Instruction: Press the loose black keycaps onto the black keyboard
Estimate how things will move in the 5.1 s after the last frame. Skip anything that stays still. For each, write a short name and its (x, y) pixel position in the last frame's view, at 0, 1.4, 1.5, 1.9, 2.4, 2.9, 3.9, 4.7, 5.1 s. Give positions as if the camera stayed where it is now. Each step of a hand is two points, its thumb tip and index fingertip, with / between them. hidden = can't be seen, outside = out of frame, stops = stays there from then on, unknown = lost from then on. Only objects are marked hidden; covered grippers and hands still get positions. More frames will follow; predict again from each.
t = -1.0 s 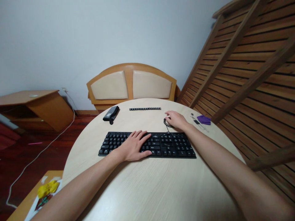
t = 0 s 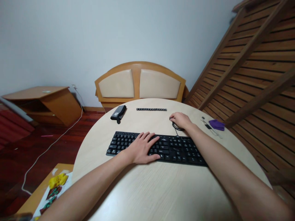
black keycap: (170, 119) (174, 138) (174, 139) (174, 140) (174, 141) (173, 142) (173, 141) hidden hidden
left hand: (161, 159)/(160, 138) (172, 137)/(173, 138) (172, 138)/(173, 138) (173, 139)/(173, 139) (173, 139)/(172, 140) (172, 141)/(172, 140) (171, 140)/(171, 140) (169, 138)/(167, 140) (169, 138)/(167, 140)
right hand: (172, 119)/(171, 118) (174, 139)/(173, 139) (174, 139)/(174, 140) (175, 141)/(174, 142) (175, 142)/(173, 140) (175, 142)/(173, 141) (175, 141)/(172, 141) (170, 118)/(170, 113) (167, 113)/(167, 109)

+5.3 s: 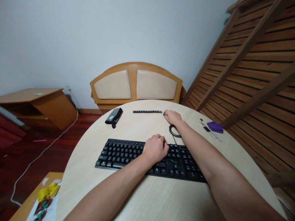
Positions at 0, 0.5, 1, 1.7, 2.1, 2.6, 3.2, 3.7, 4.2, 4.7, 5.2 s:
black keycap: (165, 114) (167, 131) (169, 142) (170, 144) (169, 145) (168, 146) (168, 147) (168, 146) (168, 147) hidden hidden
left hand: (166, 142)/(165, 145) (165, 140)/(163, 134) (167, 144)/(169, 141) (168, 146)/(167, 145) (167, 146)/(167, 146) (166, 147)/(166, 145) (166, 146)/(168, 145) (167, 145)/(166, 145) (167, 146)/(166, 146) (161, 153)/(159, 147) (160, 155)/(161, 149)
right hand: (165, 116)/(164, 114) (168, 131)/(165, 130) (170, 144)/(167, 141) (171, 143)/(169, 143) (172, 144)/(168, 144) (171, 145)/(167, 145) (170, 146)/(168, 145) (170, 147)/(167, 145) (169, 146)/(168, 146) (170, 133)/(169, 135) (163, 116)/(164, 111)

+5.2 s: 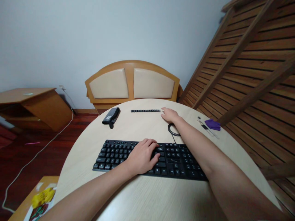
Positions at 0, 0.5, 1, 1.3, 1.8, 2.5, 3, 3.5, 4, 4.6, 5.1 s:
black keycap: (161, 110) (161, 115) (161, 136) (161, 145) (162, 144) (162, 145) (161, 146) (161, 146) (162, 147) hidden hidden
black keyboard: (150, 158) (150, 158) (150, 158) (150, 158) (150, 158) (150, 158) (150, 158) (150, 158) (150, 158) (159, 161) (156, 160)
left hand: (160, 154)/(160, 149) (159, 154)/(160, 148) (158, 154)/(158, 150) (157, 153)/(157, 149) (157, 153)/(157, 149) (158, 156)/(162, 145) (158, 155)/(161, 146) (158, 155)/(161, 147) (157, 154)/(158, 147) (162, 161)/(160, 147) (162, 161)/(161, 147)
right hand: (162, 115)/(162, 110) (162, 116)/(162, 114) (161, 138)/(160, 137) (161, 145)/(161, 144) (162, 145)/(161, 144) (162, 146)/(161, 143) (162, 146)/(160, 144) (161, 146)/(160, 144) (162, 146)/(160, 145) (168, 135)/(168, 136) (160, 118)/(158, 110)

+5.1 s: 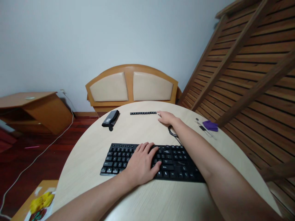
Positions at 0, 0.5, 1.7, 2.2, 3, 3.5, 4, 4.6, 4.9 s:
black keycap: (158, 113) (157, 115) (164, 147) (164, 148) stops
right hand: (159, 120)/(157, 112) (158, 117)/(157, 114) (163, 146)/(162, 145) (163, 148)/(162, 146) (163, 148)/(162, 146) stops

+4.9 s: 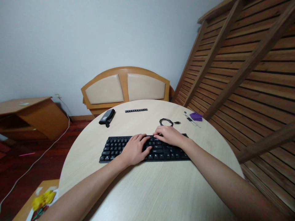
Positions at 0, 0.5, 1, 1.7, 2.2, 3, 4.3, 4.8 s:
black keycap: (147, 110) (147, 110) (147, 110) (147, 110) (147, 110) (151, 119) (149, 134) (150, 134)
right hand: (155, 136)/(155, 137) (155, 136)/(154, 136) (155, 136)/(154, 137) (154, 129)/(154, 130) (150, 115)/(148, 110) (152, 120)/(152, 120) (151, 136)/(149, 134) (151, 137)/(150, 135)

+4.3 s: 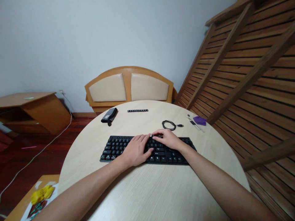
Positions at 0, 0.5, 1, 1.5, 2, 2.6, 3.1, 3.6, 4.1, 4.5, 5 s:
left hand: (152, 149)/(151, 135) (152, 149)/(154, 135) (152, 149)/(154, 135) (153, 149)/(153, 136) (153, 149)/(153, 137) (153, 149)/(153, 137) (152, 149)/(154, 137) (153, 149)/(153, 138) (152, 148)/(151, 137) (148, 126)/(148, 124) (147, 114)/(149, 110)
right hand: (153, 138)/(151, 135) (153, 138)/(152, 137) (154, 138)/(152, 137) (154, 137)/(152, 136) (154, 135)/(153, 137) (154, 136)/(153, 138) (154, 136)/(154, 138) (154, 136)/(153, 138) (156, 136)/(154, 134) (158, 168)/(150, 138) (160, 167)/(151, 138)

